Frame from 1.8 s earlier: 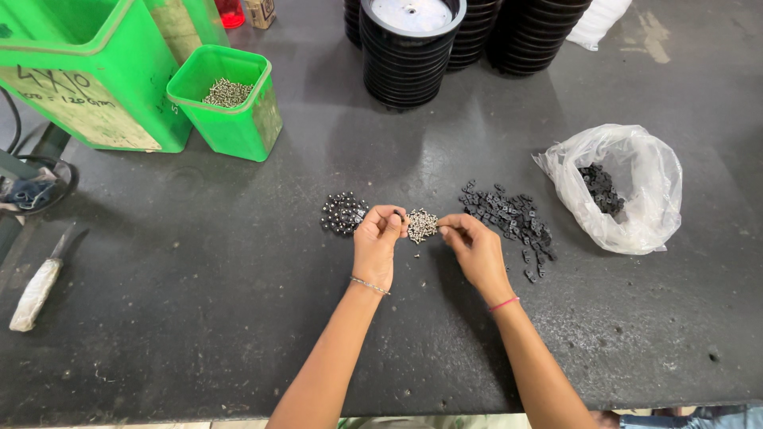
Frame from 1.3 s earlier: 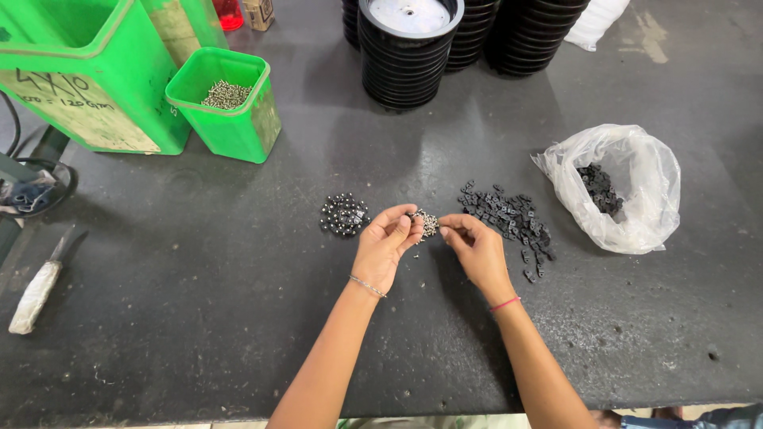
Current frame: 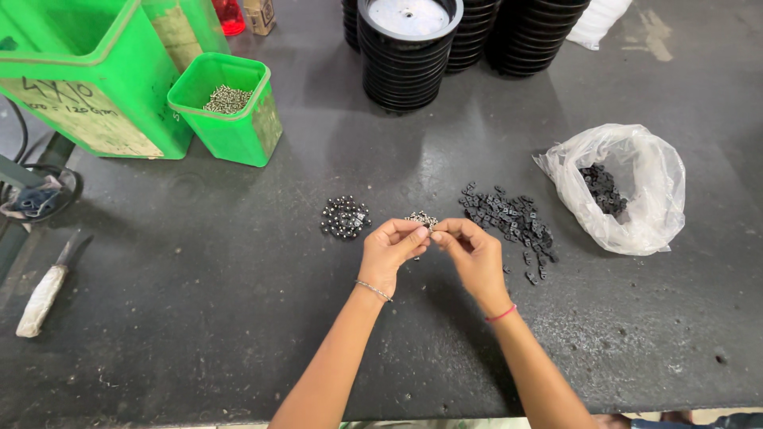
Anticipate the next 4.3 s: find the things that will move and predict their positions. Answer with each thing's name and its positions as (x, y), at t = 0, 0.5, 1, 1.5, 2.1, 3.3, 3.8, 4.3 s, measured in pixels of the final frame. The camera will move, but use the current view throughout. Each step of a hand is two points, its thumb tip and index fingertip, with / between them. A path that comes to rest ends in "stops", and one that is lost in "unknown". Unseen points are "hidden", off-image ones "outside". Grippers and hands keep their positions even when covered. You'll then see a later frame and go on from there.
left hand: (421, 231)/(421, 227) (424, 234)/(424, 233) (425, 238)/(427, 235) (423, 237)/(425, 228) (421, 235)/(424, 227) (431, 224)/(431, 223) (433, 205)/(435, 203) (437, 217)/(436, 220)

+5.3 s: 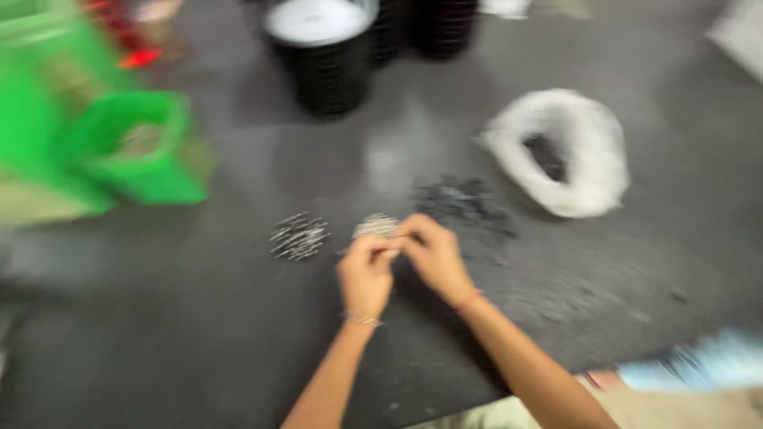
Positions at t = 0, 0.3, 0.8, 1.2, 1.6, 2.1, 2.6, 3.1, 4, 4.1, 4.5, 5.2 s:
left hand: (390, 248)/(386, 244) (315, 228)/(310, 221) (340, 232)/(335, 217) (369, 229)/(368, 222) (367, 228)/(369, 224) (373, 233)/(372, 221) (375, 234)/(374, 223) (381, 237)/(379, 228) (386, 238)/(386, 231) (389, 237)/(387, 229) (358, 227)/(357, 221) (382, 233)/(377, 225)
right hand: (397, 240)/(397, 238) (438, 198)/(434, 194) (436, 213)/(439, 204) (415, 218)/(415, 210) (406, 235)/(404, 227) (400, 235)/(396, 226) (397, 230)/(397, 224) (391, 236)/(395, 227) (396, 233)/(396, 228) (397, 231)/(397, 227) (416, 228)/(416, 217) (397, 230)/(398, 222)

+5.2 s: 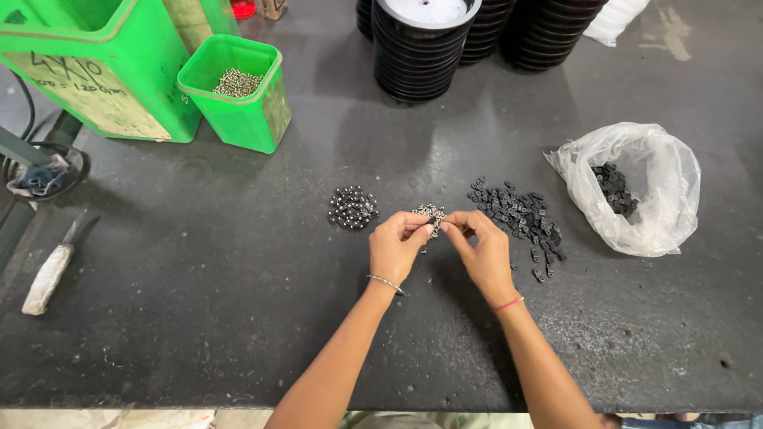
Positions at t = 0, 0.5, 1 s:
left hand: (429, 227)/(426, 219) (433, 234)/(432, 225) (439, 236)/(439, 228)

